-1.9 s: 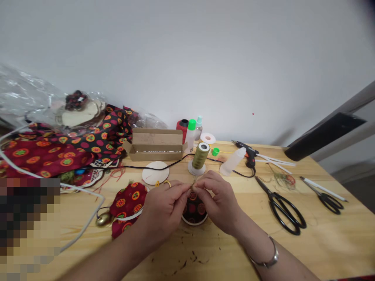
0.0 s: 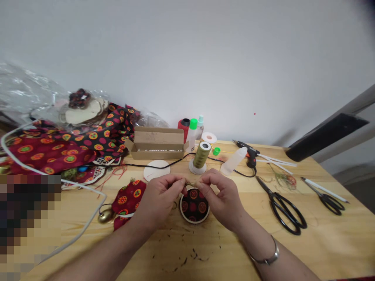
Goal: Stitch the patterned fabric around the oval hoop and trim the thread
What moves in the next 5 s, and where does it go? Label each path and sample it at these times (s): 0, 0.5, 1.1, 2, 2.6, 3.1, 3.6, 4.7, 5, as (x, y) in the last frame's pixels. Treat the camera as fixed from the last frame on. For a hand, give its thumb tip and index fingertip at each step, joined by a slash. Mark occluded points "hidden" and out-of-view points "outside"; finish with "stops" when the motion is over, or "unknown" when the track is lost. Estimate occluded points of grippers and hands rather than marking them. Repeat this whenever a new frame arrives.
left hand: (186, 180)/(188, 192) (191, 188)/(193, 199) (193, 187)/(195, 199) (194, 187)/(193, 195) (190, 183)/(189, 192) (190, 182)/(188, 191) (191, 183)/(186, 194) (190, 183)/(187, 193) (185, 174)/(190, 184)
right hand: (201, 182)/(201, 191) (201, 181)/(199, 185) (200, 182)/(196, 188) (202, 183)/(202, 190) (208, 172)/(198, 172) (193, 191)/(198, 177) (198, 182)/(203, 188) (201, 182)/(204, 189) (200, 179)/(204, 185)

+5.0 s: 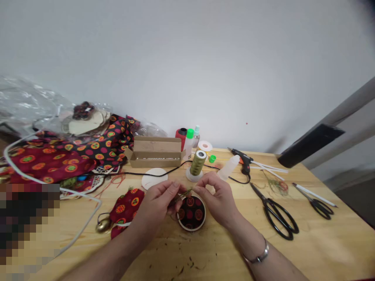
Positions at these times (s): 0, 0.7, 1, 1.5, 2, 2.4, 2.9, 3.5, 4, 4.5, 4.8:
left hand: (182, 182)/(187, 192) (187, 189)/(185, 178) (188, 195)/(189, 179) (190, 196)/(195, 190) (193, 196)/(196, 192) (188, 189)/(189, 189) (187, 189)/(188, 190) (190, 191)/(192, 194) (194, 197)/(196, 199) (190, 197)/(193, 197) (185, 199)/(194, 198)
right hand: (196, 186)/(200, 192) (196, 189)/(195, 183) (194, 189)/(194, 186) (193, 192)/(193, 192) (193, 191)/(193, 191) (198, 186)/(196, 185) (191, 195)/(191, 190) (191, 195)/(192, 194) (189, 197)/(190, 181) (192, 192)/(194, 193) (191, 190)/(194, 195)

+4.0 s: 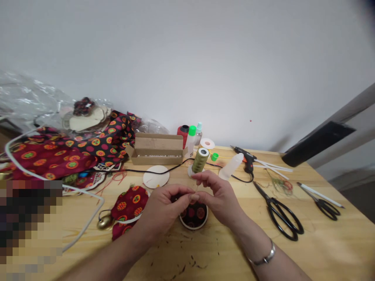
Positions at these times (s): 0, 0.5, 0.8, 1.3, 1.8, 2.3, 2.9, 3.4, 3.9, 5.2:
left hand: (196, 195)/(198, 197) (192, 195)/(196, 195) (187, 197)/(196, 196) (189, 194)/(195, 194) (186, 191)/(192, 192) (187, 191)/(192, 192) (187, 192)/(193, 190) (186, 193)/(194, 190) (185, 194)/(192, 191) (187, 195)/(193, 195)
right hand: (192, 195)/(193, 179) (194, 190)/(197, 191) (193, 188)/(196, 193) (195, 190)/(193, 191) (199, 189)/(191, 190) (199, 187)/(194, 193) (195, 189)/(194, 193) (196, 189)/(193, 193) (196, 190)/(196, 195) (202, 183)/(201, 189)

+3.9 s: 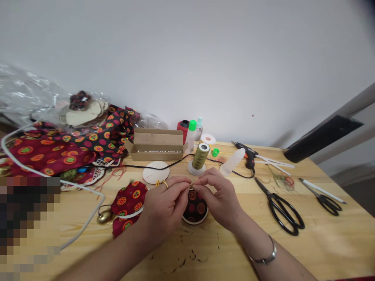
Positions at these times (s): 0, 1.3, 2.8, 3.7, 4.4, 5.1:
left hand: (185, 190)/(192, 187) (186, 190)/(193, 190) (199, 193)/(198, 197) (191, 183)/(188, 177) (191, 183)/(188, 177) (192, 185)/(189, 180)
right hand: (196, 185)/(195, 190) (202, 178)/(201, 184) (199, 178)/(197, 184) (194, 186)/(187, 191) (189, 191)/(187, 194) (197, 182)/(195, 187)

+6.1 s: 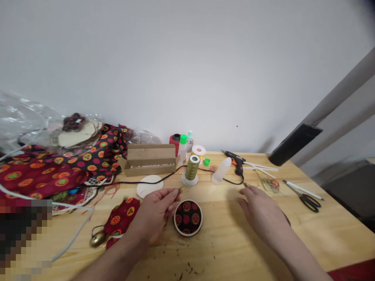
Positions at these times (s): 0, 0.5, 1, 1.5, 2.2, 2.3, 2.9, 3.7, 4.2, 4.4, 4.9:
length of olive-green thread: (180, 190) (183, 191) (183, 192) (184, 192) (185, 198) (185, 198) (180, 193) (177, 189) (178, 189) (178, 186) (180, 185)
large black scissors: (247, 186) (265, 208) (269, 212) (245, 218) (208, 225) (208, 224) (201, 216) (195, 205) (198, 201) (203, 193) (203, 198)
left hand: (184, 188)/(183, 198) (184, 199)/(184, 193) (185, 194)/(185, 192) (185, 195)/(185, 195) (188, 199)/(191, 202) (188, 199)/(190, 203) (185, 195)/(188, 200) (178, 188)/(181, 194) (180, 188)/(181, 194) (180, 186)/(181, 188) (181, 190)/(182, 186)
right hand: (241, 197)/(240, 198) (270, 212)/(267, 204) (284, 223)/(275, 213) (233, 234)/(232, 217) (200, 245)/(205, 224) (198, 243)/(204, 224) (191, 228)/(203, 226) (183, 213)/(191, 217) (185, 205)/(199, 213) (189, 194)/(201, 206) (191, 202)/(197, 203)

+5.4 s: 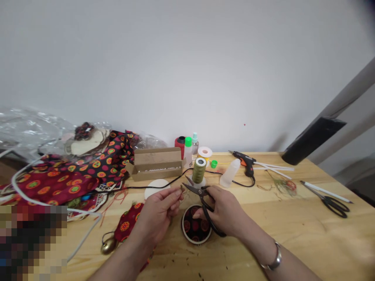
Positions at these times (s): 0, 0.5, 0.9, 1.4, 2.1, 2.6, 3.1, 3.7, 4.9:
length of olive-green thread: (182, 189) (180, 190) (182, 193) (183, 194) (187, 193) (191, 198) (194, 201) (193, 201) (197, 205)
large black scissors: (205, 203) (202, 206) (202, 207) (202, 208) (209, 201) (208, 202) (214, 193) (210, 199) (215, 194)
left hand: (184, 190)/(184, 193) (182, 191)/(182, 191) (185, 194)/(185, 194) (185, 194)/(187, 194) (188, 194)/(187, 195) (194, 199)/(194, 200) (196, 202)/(195, 200) (194, 200)/(194, 201) (199, 208)/(201, 209)
right hand: (197, 209)/(203, 198) (197, 210)/(201, 196) (196, 211)/(201, 202) (196, 214)/(204, 206) (193, 210)/(201, 206) (190, 214)/(197, 208) (197, 203)/(202, 202) (193, 210)/(199, 203) (199, 200)/(204, 199)

